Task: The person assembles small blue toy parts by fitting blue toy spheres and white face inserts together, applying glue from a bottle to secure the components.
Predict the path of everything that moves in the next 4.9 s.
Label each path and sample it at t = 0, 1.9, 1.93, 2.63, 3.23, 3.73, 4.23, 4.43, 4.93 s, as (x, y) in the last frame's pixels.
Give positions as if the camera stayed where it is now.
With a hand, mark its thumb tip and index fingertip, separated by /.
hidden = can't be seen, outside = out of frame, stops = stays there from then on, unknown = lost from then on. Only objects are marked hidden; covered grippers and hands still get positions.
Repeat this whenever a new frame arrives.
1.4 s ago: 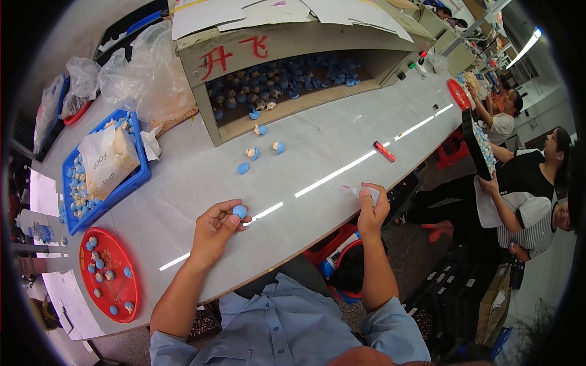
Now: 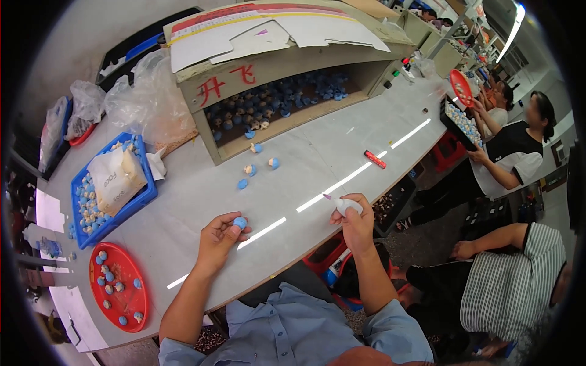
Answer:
blue toy sphere: (240, 222) (237, 213) (235, 214) (224, 225) stops
small white glue bottle: (347, 206) (302, 217) (298, 217) (285, 218) (272, 233) (250, 233) stops
left hand: (238, 224)/(240, 213) (246, 215)/(235, 208) (245, 214)/(234, 207) (234, 222)/(223, 215) (274, 249)/(267, 232) (258, 238)/(249, 228) stops
right hand: (355, 205)/(347, 199) (289, 226)/(294, 213) (288, 226)/(292, 213) (280, 221)/(284, 208) (275, 235)/(275, 216) (313, 210)/(313, 194) (350, 182)/(351, 168) (346, 172)/(346, 161) (350, 166)/(345, 164)

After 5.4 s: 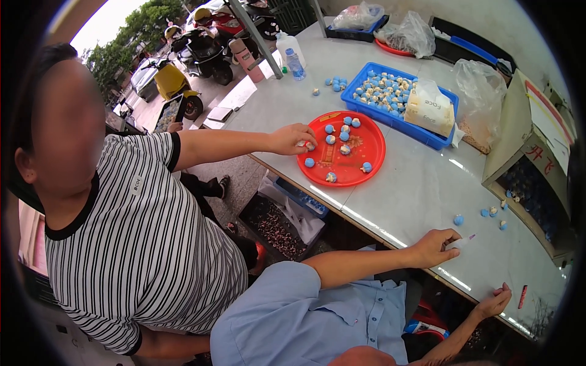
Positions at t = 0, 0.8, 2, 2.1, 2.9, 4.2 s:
small white glue bottle: (457, 243) (440, 240) (422, 289) (422, 290) (424, 299) (424, 298)
red utility knife: (523, 296) (523, 296) hidden hidden (439, 310) (441, 308)
left hand: (457, 252)/(459, 241) (440, 249)/(443, 238) (422, 295)/(423, 290) (422, 296)/(423, 291) (423, 304)/(425, 299) (423, 303)/(426, 298)
right hand: (508, 291)/(504, 284) (506, 305)/(508, 304) (449, 310)/(437, 307) (447, 308)/(432, 307) stops

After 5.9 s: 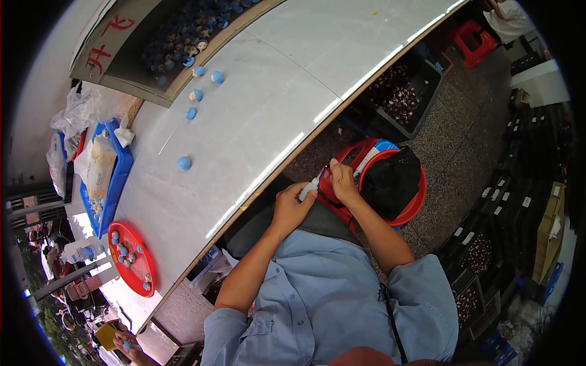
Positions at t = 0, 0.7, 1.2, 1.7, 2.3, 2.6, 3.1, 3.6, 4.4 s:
small white glue bottle: (309, 188) (310, 188) (310, 187) (310, 182) (315, 179) (317, 175) (296, 232) (188, 252) (198, 239)
red utility knife: (327, 172) (327, 172) (328, 172) (357, 159) (371, 164) (375, 155) (364, 45) (346, 47) (346, 47)
left hand: (315, 191)/(311, 185) (315, 190)/(312, 184) (315, 190)/(312, 185) (317, 183)/(314, 186) (320, 180)/(316, 185) (322, 179)/(319, 179) (329, 210)/(324, 192) (236, 201)/(220, 192) (229, 207)/(213, 196)
right hand: (335, 159)/(328, 176) (334, 159)/(329, 176) (334, 158)/(330, 175) (367, 152)/(349, 162) (382, 156)/(361, 156) (379, 148)/(373, 143) (365, 41)/(367, 39) (308, 99)/(311, 87) (234, 182)/(228, 169)

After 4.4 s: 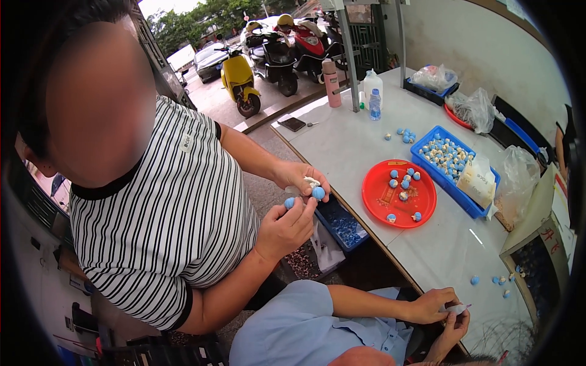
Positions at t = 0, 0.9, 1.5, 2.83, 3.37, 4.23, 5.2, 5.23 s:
small white glue bottle: (457, 309) (489, 326) (499, 336) stops
blue toy sphere with white face: (318, 192) (318, 192) (318, 192) (338, 208) (416, 294) (410, 308) (407, 319) (408, 320)
left hand: (449, 313)/(458, 303) (440, 302)/(444, 295) (431, 294)/(435, 287) (392, 269)/(396, 265) (400, 292)/(403, 293) (396, 311)/(397, 309) (395, 325)/(395, 322) (395, 325)/(395, 322)
right hand: (456, 312)/(461, 305) (487, 324)/(492, 324) (489, 342)/(493, 344) (352, 213)/(355, 195) (403, 303)/(408, 292) (398, 318)/(404, 304) (401, 327)/(401, 325) (401, 327)/(401, 324)

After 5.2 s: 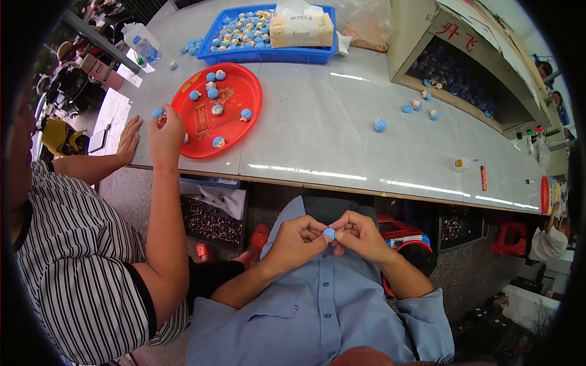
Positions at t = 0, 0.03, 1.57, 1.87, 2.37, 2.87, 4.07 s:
blue toy sphere with white face: (329, 235) (330, 235) (312, 191) (311, 195) (313, 202) (312, 205) (307, 221)
left hand: (329, 237)/(327, 233) (329, 237)/(327, 233) (318, 204)/(322, 186) (318, 205)/(323, 190) (322, 206)/(324, 197) (321, 204)/(320, 201) (326, 235)/(322, 214)
right hand: (338, 233)/(335, 230) (338, 233)/(335, 230) (334, 204)/(331, 193) (335, 206)/(331, 195) (331, 208)/(330, 204) (335, 203)/(331, 205) (336, 210)/(332, 218)

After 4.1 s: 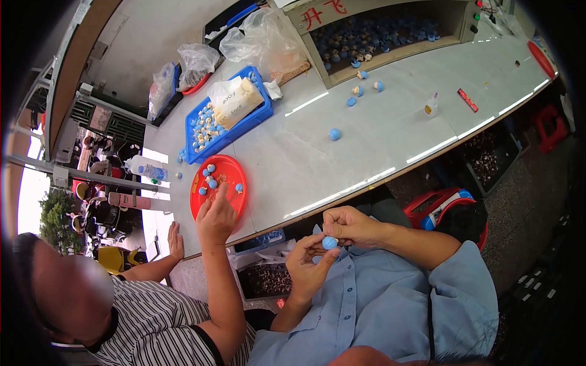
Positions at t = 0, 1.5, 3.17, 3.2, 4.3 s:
blue toy sphere with white face: (330, 242) (334, 248) (337, 243) (336, 244) (352, 230)
left hand: (336, 248)/(323, 233) (344, 253)/(325, 241) (336, 247)/(337, 232) (337, 247)/(337, 232) (349, 231)/(354, 222)
right hand: (328, 226)/(332, 233) (336, 239)/(335, 239) (342, 251)/(349, 241) (342, 251)/(349, 241) (353, 234)/(359, 234)

